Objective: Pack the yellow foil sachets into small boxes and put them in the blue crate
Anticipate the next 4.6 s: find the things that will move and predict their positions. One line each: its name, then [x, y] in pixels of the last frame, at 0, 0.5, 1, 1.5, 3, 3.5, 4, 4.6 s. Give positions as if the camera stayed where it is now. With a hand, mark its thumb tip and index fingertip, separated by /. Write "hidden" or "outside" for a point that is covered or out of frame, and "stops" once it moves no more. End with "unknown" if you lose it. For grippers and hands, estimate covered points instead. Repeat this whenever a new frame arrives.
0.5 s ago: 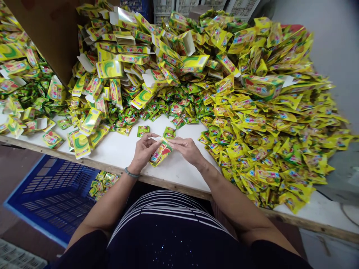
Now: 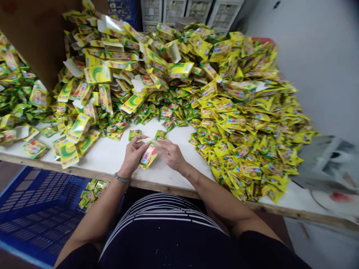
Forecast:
small yellow-green box: [133, 103] [133, 103] [133, 103] [133, 103] [139, 98] [150, 142] [158, 149] [162, 153]
small green foil sachet: [135, 135] [135, 135] [137, 134] [142, 138] hidden hidden hidden hidden
yellow foil sachet: hidden hidden [165, 136] [150, 154] [163, 144] [165, 139] [178, 132] [170, 137]
left hand: [152, 143]/[148, 139] [109, 155]/[102, 151] [140, 137]/[131, 127] [143, 136]/[140, 133] [137, 113]/[131, 96] [148, 140]/[144, 138] [160, 144]/[156, 138] [166, 144]/[166, 141]
right hand: [155, 149]/[148, 143] [206, 126]/[203, 114] [178, 129]/[178, 128] [173, 133]/[172, 130] [162, 146]/[163, 143] [162, 148]/[160, 141] [172, 132]/[174, 129] [167, 136]/[172, 135]

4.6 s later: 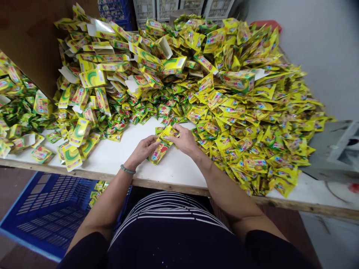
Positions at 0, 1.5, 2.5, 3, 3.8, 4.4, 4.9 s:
small yellow-green box: [159, 152] [154, 154] [152, 149] [155, 151] [150, 151] hidden hidden
left hand: [162, 143]/[164, 139] [159, 144]/[157, 135] [155, 140]/[147, 132] [158, 142]/[154, 135] [152, 139]/[150, 134] [105, 162]/[105, 158] [159, 148]/[150, 145]
right hand: [164, 134]/[169, 132] [159, 141]/[157, 149] [157, 141]/[155, 138] [160, 140]/[159, 139] [153, 148]/[150, 134] [151, 151]/[152, 138] [162, 137]/[161, 137]

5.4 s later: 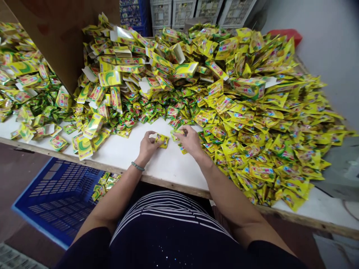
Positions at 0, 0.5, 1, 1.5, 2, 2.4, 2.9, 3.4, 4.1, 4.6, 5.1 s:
small yellow-green box: [85, 148] [85, 148] [85, 148] [109, 152] [137, 156] [145, 154] [165, 142] [155, 152] [162, 154] [160, 150] [158, 154]
small yellow-green box: hidden hidden hidden hidden [126, 148] [129, 148] [169, 126] stops
small yellow-green box: [102, 138] [102, 138] [102, 138] [102, 138] [135, 139] [138, 140] [156, 122] stops
small yellow-green box: [93, 126] [93, 126] [93, 126] [93, 126] [115, 132] stops
yellow foil sachet: [162, 140] [161, 140] [164, 139] [170, 139] [173, 141] [171, 140] [178, 136] [172, 137] [167, 140] [165, 139] hidden
left hand: [166, 142]/[157, 135] [163, 136]/[156, 137] [164, 140]/[158, 140] [89, 136]/[76, 140] [122, 149]/[119, 143] [144, 160]/[144, 152] [149, 141]/[150, 136] [160, 150]/[157, 147] [165, 149]/[165, 143] [164, 144]/[165, 140] [164, 151]/[163, 142]
right hand: [172, 131]/[177, 131] [165, 136]/[170, 131] [162, 140]/[165, 142] [167, 140]/[170, 140] [167, 140]/[171, 141] [166, 140]/[169, 139] [173, 136]/[179, 138] [167, 139]/[167, 136] [166, 137]/[173, 139] [167, 138]/[170, 138] [163, 141]/[164, 143]

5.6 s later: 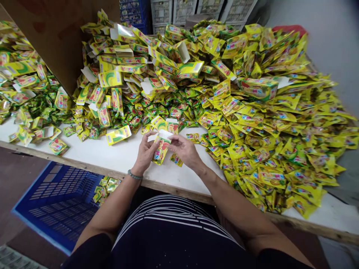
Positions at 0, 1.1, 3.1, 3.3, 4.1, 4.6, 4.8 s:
small yellow-green box: [173, 128] [173, 128] [163, 150] [164, 150] [160, 149] [161, 152] [161, 153]
yellow foil sachet: [193, 137] [193, 137] [182, 141] [180, 138] [176, 129] [170, 141] [170, 142]
left hand: [161, 141]/[156, 135] [165, 146]/[159, 140] [167, 148]/[164, 140] [166, 147]/[165, 141] [163, 145]/[158, 139] [165, 145]/[162, 140] [167, 147]/[164, 141]
right hand: [166, 145]/[166, 139] [166, 143]/[164, 141] [179, 137]/[183, 129] [179, 131]/[184, 128] [174, 130]/[179, 123] [169, 140]/[177, 143] [169, 140]/[176, 141]

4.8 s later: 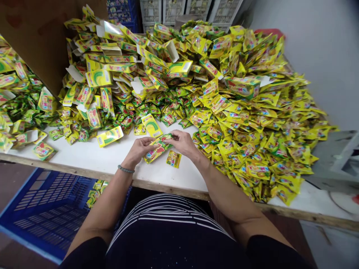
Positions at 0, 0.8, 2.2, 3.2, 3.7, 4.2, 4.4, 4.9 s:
small yellow-green box: [154, 153] [155, 152] [152, 149] [156, 152] [156, 152] [155, 153] [152, 152] [138, 158]
left hand: [160, 147]/[157, 141] [160, 146]/[158, 138] [156, 141]/[153, 134] [160, 145]/[156, 137] [159, 143]/[159, 136] [158, 143]/[159, 138] [155, 139]/[155, 134] [141, 147]/[143, 144]
right hand: [162, 139]/[169, 141] [164, 137]/[168, 139] [158, 139]/[158, 143] [161, 139]/[159, 139] [162, 141]/[159, 138] [164, 145]/[156, 142] [159, 144]/[155, 136] [159, 138]/[154, 140]

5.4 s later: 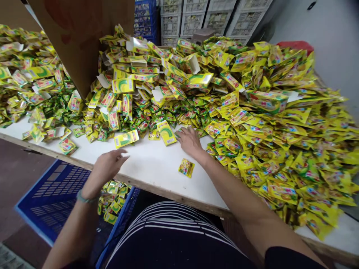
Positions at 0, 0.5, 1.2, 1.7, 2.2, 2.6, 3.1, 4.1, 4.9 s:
small yellow-green box: [167, 133] [167, 133] [167, 133] [167, 133] [173, 137] [184, 149] [188, 154] [185, 151] [180, 151]
yellow foil sachet: [154, 135] [155, 133] [170, 148] [179, 145] [181, 139] [184, 138] [186, 143] hidden hidden
left hand: [128, 156]/[128, 154] [159, 135]/[154, 131] [169, 141]/[161, 141] [171, 139]/[165, 142] [176, 134]/[171, 135] [181, 153]/[177, 145] [184, 158]/[181, 148] [183, 145]/[179, 137] [179, 142]/[173, 137]
right hand: [178, 137]/[176, 133] [188, 142]/[183, 140] [180, 149]/[183, 142] [182, 145]/[186, 137] [179, 140]/[180, 135] [189, 137]/[188, 132] [184, 146]/[184, 140] [182, 140]/[178, 144] [180, 143]/[177, 143]

